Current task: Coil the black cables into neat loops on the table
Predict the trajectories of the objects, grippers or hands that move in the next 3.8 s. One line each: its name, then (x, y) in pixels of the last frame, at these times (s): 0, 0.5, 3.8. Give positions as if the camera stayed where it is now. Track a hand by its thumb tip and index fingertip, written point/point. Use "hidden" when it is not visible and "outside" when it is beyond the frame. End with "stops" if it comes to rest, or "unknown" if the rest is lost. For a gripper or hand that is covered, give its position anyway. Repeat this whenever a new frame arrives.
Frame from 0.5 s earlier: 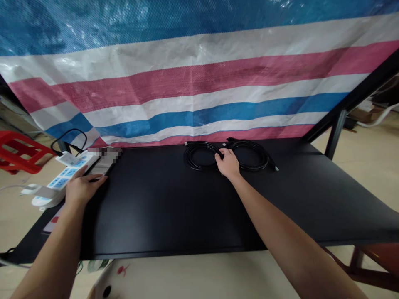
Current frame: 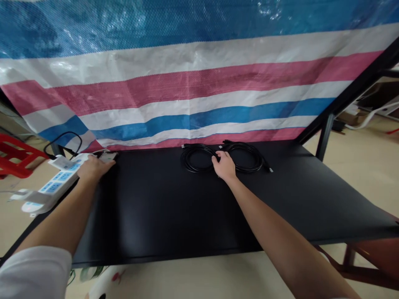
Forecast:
black cable: (247, 158) (247, 159) (231, 142)

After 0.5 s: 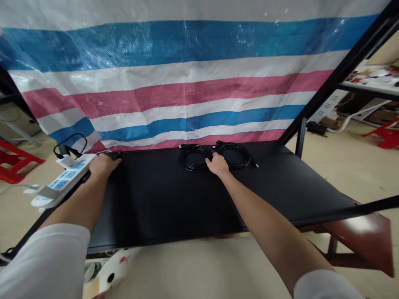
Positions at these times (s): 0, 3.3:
black cable: (236, 155) (220, 139)

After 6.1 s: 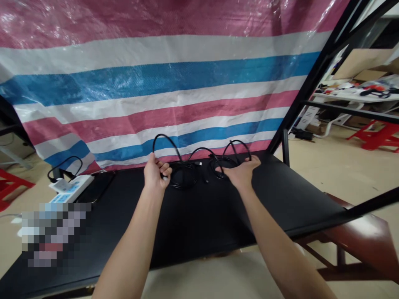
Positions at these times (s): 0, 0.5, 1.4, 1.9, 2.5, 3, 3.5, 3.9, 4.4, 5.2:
black cable: (202, 150) (200, 151) (204, 156) (194, 168) (192, 175) (194, 176) (195, 177) (195, 178) (197, 176) (200, 183)
left hand: (153, 153)/(153, 163) (171, 144)/(172, 154) (181, 151)/(180, 170) (189, 164)/(183, 170) (184, 170)/(182, 166) (183, 176)/(181, 170) (184, 174)/(184, 168) (183, 177)/(183, 172) (190, 173)/(185, 174) (197, 180)/(190, 185)
right hand: (219, 163)/(245, 155) (209, 162)/(220, 168) (217, 154)/(224, 170) (199, 169)/(205, 170) (206, 162)/(206, 173) (209, 166)/(207, 178) (199, 172)/(205, 172) (199, 170)/(200, 167) (196, 170)/(200, 171) (202, 183)/(211, 183)

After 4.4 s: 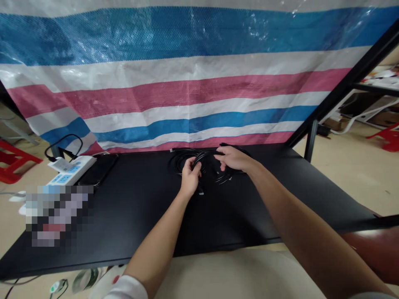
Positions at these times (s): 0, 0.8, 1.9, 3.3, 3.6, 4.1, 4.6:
black cable: (211, 166) (213, 174) (217, 170) (188, 160) (184, 159) (187, 159) (189, 162)
left hand: (203, 162)/(197, 162) (211, 171)/(201, 176) (205, 172)/(206, 168) (178, 164)/(172, 153) (198, 170)/(196, 162) (194, 172)/(200, 169) (194, 167)/(193, 158)
right hand: (209, 159)/(214, 161) (216, 174)/(227, 175) (221, 168)/(223, 167) (194, 149)/(198, 152) (196, 153)/(197, 150) (218, 152)/(218, 152) unknown

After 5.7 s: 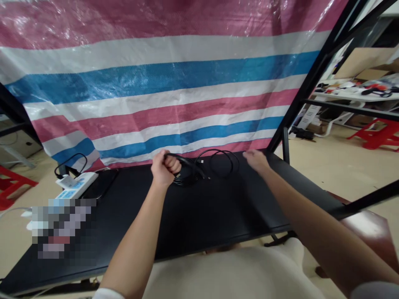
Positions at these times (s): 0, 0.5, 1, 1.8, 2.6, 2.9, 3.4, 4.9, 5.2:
black cable: (213, 160) (202, 156) (198, 165) (194, 145) (203, 154) (197, 151) (188, 152) (195, 144) (218, 153)
left hand: (165, 140)/(163, 164) (146, 154)/(149, 171) (143, 161)/(146, 176) (130, 159)/(130, 166) unknown
right hand: (240, 152)/(242, 153) (233, 149)/(236, 155) (233, 172)/(225, 171) (252, 158)/(254, 163) (301, 150)/(302, 153) (239, 164)/(249, 162) (215, 175)/(213, 174) (196, 165)/(204, 173) (224, 147)/(221, 160)

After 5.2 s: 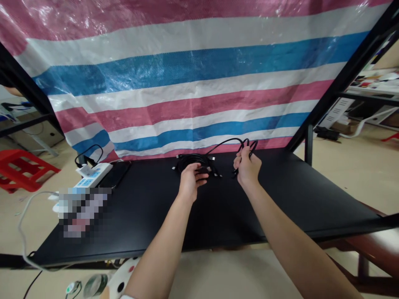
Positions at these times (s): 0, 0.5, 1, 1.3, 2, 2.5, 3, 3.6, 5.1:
black cable: (237, 149) (221, 161) (217, 171) (224, 177) (222, 177) (226, 176) (224, 176) (222, 176) (201, 162)
left hand: (197, 167)/(197, 164) (224, 176)/(222, 189) (197, 159)/(205, 161) (211, 165)/(201, 164) (205, 170)/(214, 165) (208, 169)/(216, 160) (207, 173)/(213, 167) (210, 171)/(214, 167) (192, 159)/(191, 159)
right hand: (244, 144)/(238, 157) (228, 152)/(230, 164) (212, 177)/(220, 178) (218, 172)/(230, 177) (221, 173)/(235, 177) (225, 179)/(233, 173) (231, 173)/(233, 178) (229, 171)/(229, 164) (211, 157)/(211, 160)

